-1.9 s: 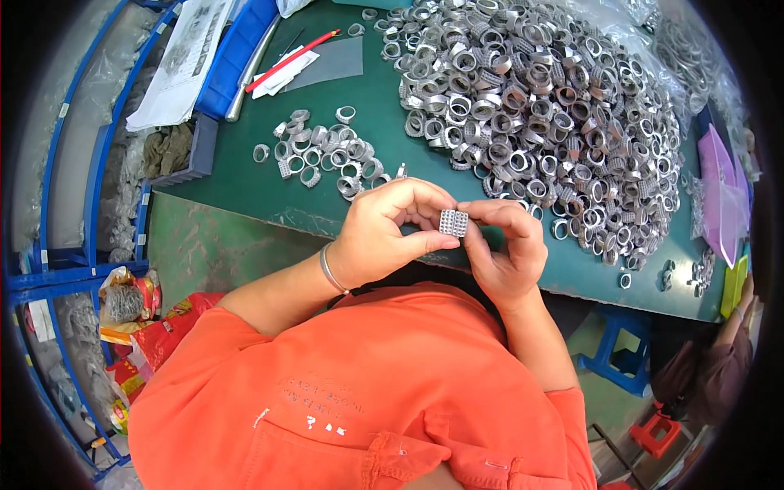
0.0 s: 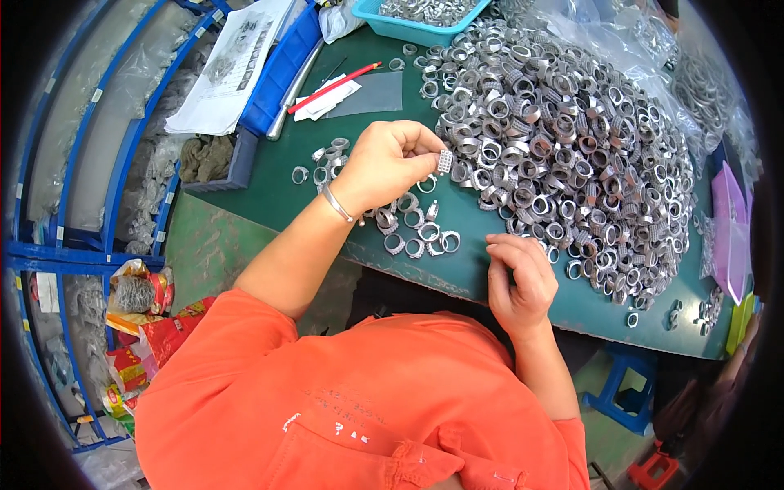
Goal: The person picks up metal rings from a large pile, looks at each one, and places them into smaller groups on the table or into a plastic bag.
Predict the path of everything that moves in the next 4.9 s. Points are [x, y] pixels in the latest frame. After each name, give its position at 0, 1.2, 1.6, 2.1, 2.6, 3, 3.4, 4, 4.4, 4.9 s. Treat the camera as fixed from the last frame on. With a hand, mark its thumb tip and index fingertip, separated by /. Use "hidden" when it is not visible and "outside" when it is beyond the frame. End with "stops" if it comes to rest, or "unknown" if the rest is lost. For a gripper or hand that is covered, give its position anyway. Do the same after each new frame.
studded silver ring: [445, 160] [438, 178] [414, 179] stops
studded silver ring: [397, 65] [397, 65] [397, 65] [403, 61] [460, 162] [466, 221] [500, 238] [502, 251] [493, 239] [497, 247]
studded silver ring: hidden hidden hidden hidden hidden hidden [523, 226] [510, 254] [502, 240] [505, 248]
studded silver ring: hidden hidden hidden hidden hidden hidden hidden hidden [528, 203] [518, 247]
left hand: [433, 158]/[440, 153] [424, 170]/[440, 150] [408, 166]/[419, 167] [404, 72]/[402, 57] [446, 181]/[455, 117] [453, 241]/[464, 209] [493, 257]/[502, 226] [492, 265]/[506, 234] [488, 255]/[498, 225] [489, 264]/[501, 230]
right hand: [496, 257]/[493, 249] [497, 258]/[494, 250] [498, 259]/[495, 252] [497, 256]/[496, 248] [499, 256]/[497, 248] [553, 239]/[560, 229] [525, 242]/[531, 235] [513, 264]/[518, 259] [535, 210]/[544, 200] [518, 249]/[540, 238]

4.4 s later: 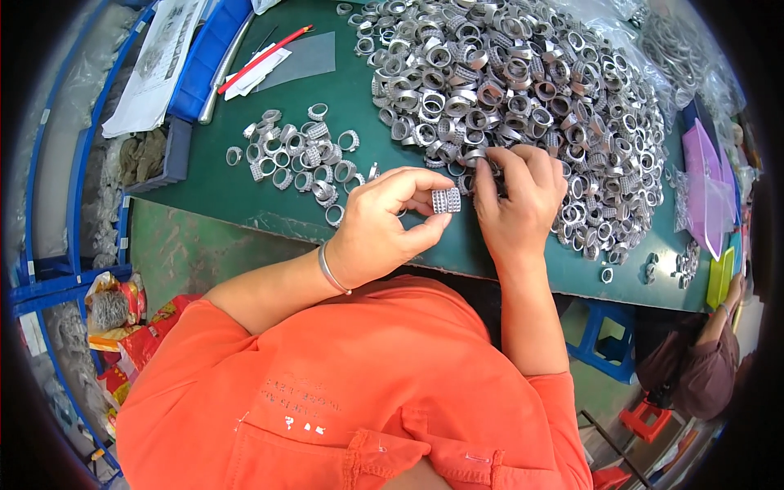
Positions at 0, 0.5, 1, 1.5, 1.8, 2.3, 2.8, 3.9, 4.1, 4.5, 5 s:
studded silver ring: [440, 201] [446, 208] [448, 214] [361, 140] hidden hidden hidden hidden hidden hidden hidden
studded silver ring: [453, 200] [457, 208] [458, 212] [384, 138] hidden hidden hidden hidden hidden hidden hidden
studded silver ring: [479, 157] [471, 206] [470, 209] [394, 135] hidden hidden hidden hidden hidden hidden hidden
small bunch of silver rings: [299, 158] [299, 158] [299, 158] [299, 158] [299, 158] [297, 160] [278, 145] [296, 145] [299, 146] [289, 146] [289, 146]
studded silver ring: hidden hidden hidden hidden hidden hidden hidden [507, 176] [507, 181] [504, 191] [482, 222]
left hand: [439, 217]/[447, 183] [441, 226]/[451, 188] [449, 232]/[460, 189] [384, 151]/[390, 121] [308, 128]/[314, 112] [284, 103]/[296, 94] [313, 193]/[279, 103] [297, 179]/[270, 112] [296, 172]/[270, 110] [315, 147]/[307, 112] [470, 235]/[483, 204]
right hand: [488, 164]/[497, 152] [472, 207]/[494, 194] [472, 210]/[520, 194] [478, 213]/[494, 201] [483, 210]/[483, 201] [354, 250]/[362, 156] [302, 202]/[286, 112] [506, 171]/[498, 163] [506, 177]/[497, 167] [506, 187]/[500, 176] [483, 221]/[476, 211]

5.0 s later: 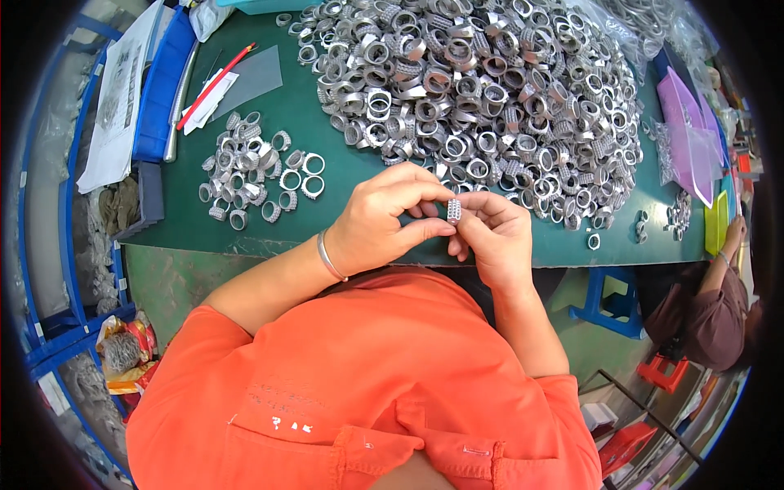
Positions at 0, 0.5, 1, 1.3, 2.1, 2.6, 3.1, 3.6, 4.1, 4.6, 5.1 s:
studded silver ring: [453, 211] [450, 215] [449, 217] [451, 221] [451, 222] [444, 222] [447, 223] [446, 223] [442, 224] [442, 225] [423, 232]
studded silver ring: hidden hidden hidden hidden hidden [405, 155] [409, 181] [423, 214] [427, 216] [429, 218] [399, 229]
left hand: [443, 227]/[450, 194] [439, 229]/[446, 201] [442, 230]/[445, 204] [441, 230]/[440, 205] [400, 161]/[395, 135] [402, 167]/[401, 144] [393, 175]/[400, 167] [408, 208]/[416, 199] [423, 213]/[424, 209] [425, 214]/[425, 211] [398, 193]/[408, 178]
right hand: [455, 210]/[447, 200] [448, 214]/[443, 202] [448, 214]/[443, 202] [451, 215]/[445, 206] [451, 221]/[445, 208] [446, 220]/[443, 207] [447, 221]/[443, 207] [447, 219]/[443, 205] [444, 221]/[439, 208] [442, 222]/[438, 209] [434, 210]/[443, 201]

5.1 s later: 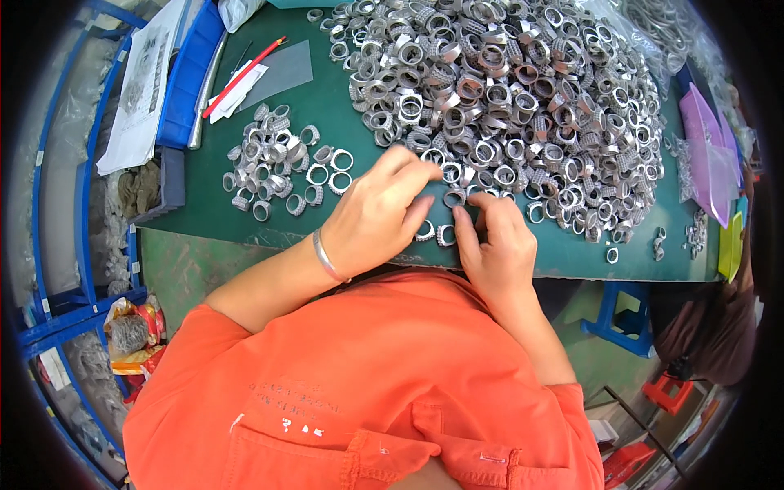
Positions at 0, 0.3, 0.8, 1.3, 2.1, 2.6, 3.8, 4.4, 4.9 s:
studded silver ring: [453, 198] [459, 212] [468, 223] [470, 226] [467, 226] [467, 228] stops
studded silver ring: hidden [435, 176] [455, 221] [454, 225] stops
left hand: [424, 195]/[435, 180] [429, 185]/[426, 176] [446, 244]/[458, 204] [449, 240]/[457, 210] [446, 240]/[454, 213] [444, 246]/[453, 213] [444, 241]/[455, 215] [447, 243]/[458, 216] [443, 241]/[450, 206]
right hand: [458, 214]/[469, 204] [465, 211]/[471, 199] [468, 222]/[489, 209] [470, 226]/[502, 210] [466, 225]/[498, 208] [467, 225]/[493, 212] [465, 228]/[474, 223] stops

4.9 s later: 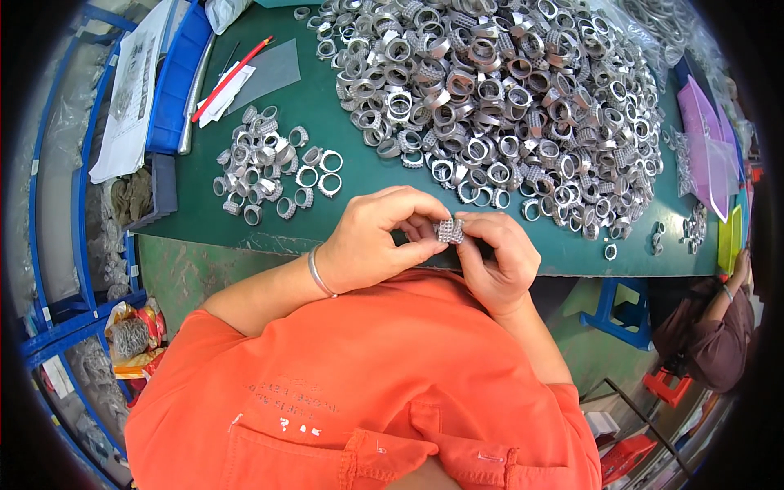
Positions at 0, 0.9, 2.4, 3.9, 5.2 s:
studded silver ring: [456, 232] [483, 201] hidden hidden hidden
studded silver ring: [445, 230] [465, 194] hidden hidden hidden
studded silver ring: hidden hidden [486, 224] [475, 238] hidden
studded silver ring: hidden hidden hidden [497, 207] [481, 218]
left hand: [436, 242]/[443, 206] [448, 206]/[454, 198] [443, 214]/[452, 206] stops
right hand: [463, 229]/[469, 222] [490, 205]/[500, 190] [489, 221]/[511, 208] [492, 215]/[506, 210] [474, 231]/[500, 206]

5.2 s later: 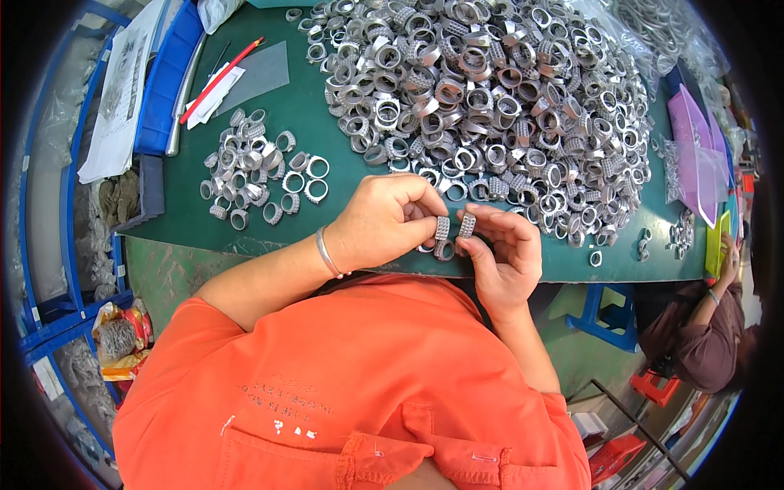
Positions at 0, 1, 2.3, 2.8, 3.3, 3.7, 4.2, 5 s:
studded silver ring: hidden hidden [445, 183] [448, 184] [438, 188] [409, 167] [424, 175] [449, 188]
left hand: [435, 221]/[440, 214] [402, 222]/[398, 217] [425, 200]/[423, 191] [426, 204]/[429, 194] [420, 205]/[430, 174] [390, 175]/[396, 148] [384, 160]/[392, 131] [430, 201]/[441, 174]
right hand: [460, 238]/[486, 214] [434, 200]/[448, 183] [448, 193]/[453, 180] [443, 199]/[451, 180] [434, 202]/[442, 184] [415, 198]/[418, 174] [405, 187]/[408, 167] [441, 204]/[448, 186]

